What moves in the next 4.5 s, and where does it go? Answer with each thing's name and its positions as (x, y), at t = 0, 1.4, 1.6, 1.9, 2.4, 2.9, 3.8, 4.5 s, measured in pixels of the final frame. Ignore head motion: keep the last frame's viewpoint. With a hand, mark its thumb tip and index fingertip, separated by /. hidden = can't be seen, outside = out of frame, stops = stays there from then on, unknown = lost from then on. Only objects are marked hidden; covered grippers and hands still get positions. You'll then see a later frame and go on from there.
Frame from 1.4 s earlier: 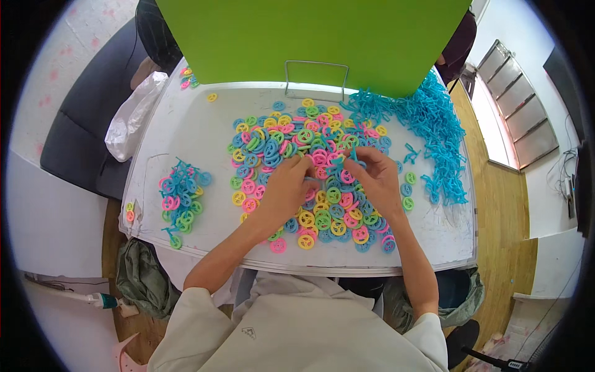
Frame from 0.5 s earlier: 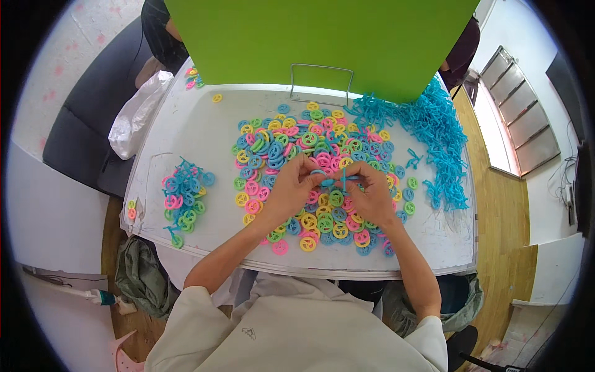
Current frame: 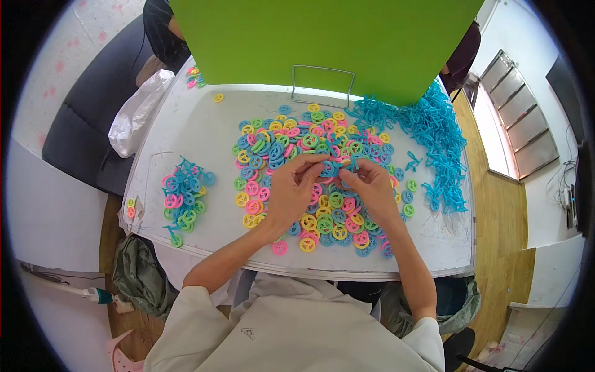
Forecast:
teal toy bicycle frame with a blue wheel: (344, 166) (328, 171) (243, 150) (236, 169) (227, 197) stops
blue toy wheel: (327, 169) (307, 169) (218, 155) (216, 172) (216, 196) stops
teal toy bicycle frame: (413, 162) (413, 162) (412, 158) (411, 155) (386, 147) (351, 165) (342, 170) (345, 169)
blue toy wheel: hidden hidden hidden hidden (271, 177) (327, 168) stops
left hand: (323, 167)/(329, 157) (308, 174)/(312, 160) (225, 157)/(223, 142) (182, 178)/(176, 166) (273, 181)/(271, 167) (330, 162)/(323, 162) (325, 164)/(330, 157) (323, 167)/(329, 159)
right hand: (344, 171)/(342, 169) (334, 184)/(337, 175) (406, 150)/(412, 148) (408, 161)/(420, 154) (381, 155)/(381, 150) (343, 175)/(342, 164) (337, 177)/(340, 166) (338, 173)/(339, 177)

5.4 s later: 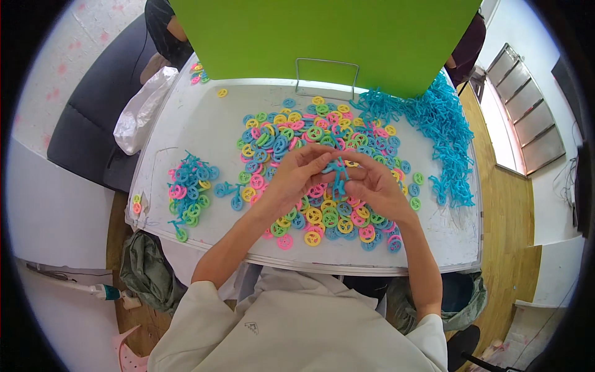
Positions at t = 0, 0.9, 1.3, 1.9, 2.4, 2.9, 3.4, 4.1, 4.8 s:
teal toy bicycle frame: (338, 171) (358, 157) (353, 161) (346, 171) (343, 174) (341, 175) (350, 161) (353, 164) (185, 164)
blue toy wheel: (338, 187) (356, 170) (361, 173) (369, 177) (368, 178) hidden hidden hidden hidden
blue toy wheel: hidden (331, 162) (333, 163) (327, 166) (326, 167) (324, 171) (337, 164) (336, 166) (180, 174)
left hand: (326, 154)/(334, 150) (324, 156)/(326, 155) (333, 162)/(330, 157) (328, 167)/(325, 162) (327, 166)/(323, 163) (327, 170)/(322, 165) (327, 163)/(332, 158) (329, 164)/(333, 159) (189, 165)/(183, 150)
right hand: (345, 186)/(338, 158) (358, 162)/(360, 148) (354, 166)/(356, 152) (351, 176)/(347, 165) (350, 179)/(346, 169) (349, 176)/(344, 168) (351, 164)/(350, 167) (353, 167)/(354, 168) (413, 144)/(410, 136)

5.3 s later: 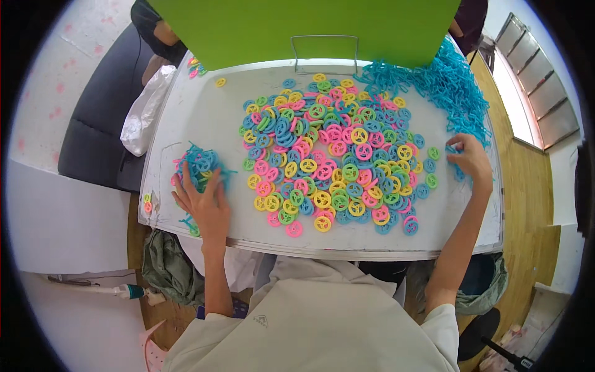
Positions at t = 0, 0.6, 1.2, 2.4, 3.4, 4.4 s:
teal toy bicycle frame: (455, 149) (460, 111) (371, 134) (343, 153) (349, 138) (374, 127)
pink toy wheel: hidden (240, 147) (322, 149) (320, 145) (333, 140) (360, 144)
left hand: (218, 187)/(217, 172) (244, 153)/(248, 140) (326, 152)/(321, 148) (325, 140)/(318, 140) (326, 140)/(332, 131) (328, 146)/(327, 132)
right hand: (451, 158)/(454, 143) (458, 109)/(458, 107) (366, 135)/(361, 127) (340, 154)/(340, 151) (349, 139)/(343, 149) (378, 124)/(367, 117)

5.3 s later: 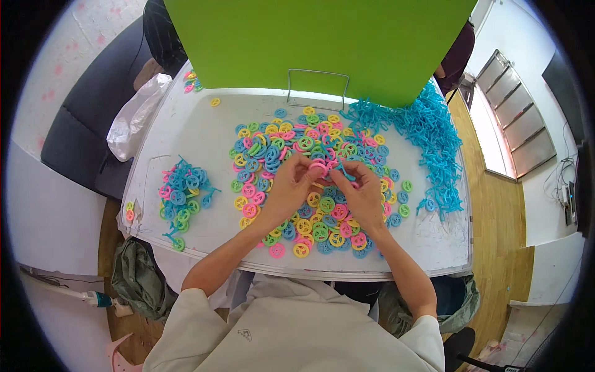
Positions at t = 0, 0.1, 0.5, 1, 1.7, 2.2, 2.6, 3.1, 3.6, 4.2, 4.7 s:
teal toy bicycle frame: (344, 171) (342, 174) (336, 170) (334, 172) (336, 173) (336, 184) (333, 182) (320, 182) (180, 181) (190, 191) (190, 191)
pink toy wheel: (354, 185) (352, 187) hidden hidden hidden (337, 204) (330, 204) (325, 201) (193, 194) (200, 199) (200, 199)
pink toy wheel: (318, 169) (311, 163) (316, 171) (315, 171) (324, 168) (325, 173) (323, 171) (316, 168) (172, 174) (180, 189) (180, 189)
teal toy bicycle frame: hidden hidden hidden hidden hidden hidden hidden hidden (324, 145) (348, 158) (344, 164)
blue toy wheel: hidden hidden hidden hidden hidden hidden hidden hidden hidden (284, 152) (320, 169)
left hand: (321, 168)/(318, 167) (314, 163)/(312, 163) (318, 166)/(316, 170) (316, 168)/(314, 168) (318, 169)/(318, 162) (318, 172)/(322, 165) (318, 172)/(321, 166) (300, 164)/(304, 158) (174, 172)/(174, 162) (289, 159)/(289, 143) (319, 167)/(321, 162)
right hand: (333, 175)/(337, 166) (329, 180)/(334, 169) (331, 176)/(334, 166) (329, 178)/(331, 167) (334, 178)/(336, 168) (332, 179)/(337, 173) (331, 181)/(337, 176) (329, 186)/(326, 172) (324, 150)/(330, 133) (356, 155)/(352, 152) (341, 171)/(343, 164)

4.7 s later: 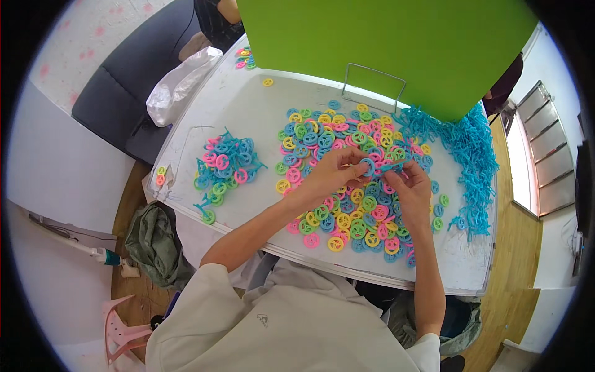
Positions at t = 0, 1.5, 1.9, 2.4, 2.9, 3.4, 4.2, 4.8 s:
teal toy bicycle frame: (391, 167) (388, 167) (376, 165) (404, 157) (405, 160) (384, 172) (377, 173) (383, 170)
blue toy wheel: (368, 167) (375, 165) (359, 163) (392, 168) (411, 182) hidden hidden hidden
blue toy wheel: hidden hidden hidden hidden (371, 178) (364, 167) (362, 168) (373, 167)
left hand: (368, 165)/(370, 161) (366, 166)/(369, 157) (360, 166)/(363, 157) (378, 183)/(378, 169) (367, 174)/(367, 168) (367, 164)/(365, 161) (361, 169)/(360, 165) (367, 165)/(374, 155)
right hand: (387, 173)/(390, 167) (385, 169)/(386, 171) (380, 170)/(383, 165) (415, 158)/(409, 146) (421, 157)/(411, 149) (377, 175)/(375, 168) (371, 177)/(373, 171) (381, 175)/(386, 165)

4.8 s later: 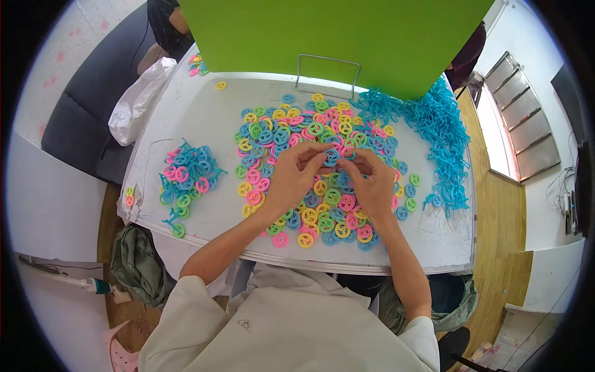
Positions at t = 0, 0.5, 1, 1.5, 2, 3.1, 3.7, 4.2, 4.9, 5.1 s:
teal toy bicycle frame: (346, 158) (345, 158) (335, 167) (217, 148) hidden (215, 195) stops
blue toy wheel: hidden hidden (335, 181) hidden hidden (226, 201) stops
blue toy wheel: (331, 157) (328, 159) (329, 157) hidden hidden (204, 201) stops
teal toy bicycle frame: hidden hidden hidden hidden (362, 116) (359, 155) (353, 162) (351, 154) (357, 159) (356, 156)
blue toy wheel: hidden hidden hidden hidden hidden (331, 146) (333, 155) (339, 153) stops
left hand: (326, 155)/(333, 145) (323, 156)/(329, 147) (322, 155)/(328, 147) (204, 131)/(214, 122) (220, 138)/(224, 124) (329, 140)/(334, 134) (335, 154)/(334, 153) (331, 154)/(341, 146) (331, 152)/(343, 140) (332, 151)/(343, 141)
right hand: (343, 163)/(348, 153) (341, 158)/(345, 155) (337, 166)/(343, 161) (376, 145)/(379, 135) (357, 127)/(366, 119) (353, 160)/(359, 149) (354, 167)/(352, 156) (352, 162)/(354, 150) (350, 158)/(349, 154) (350, 158)/(353, 152)

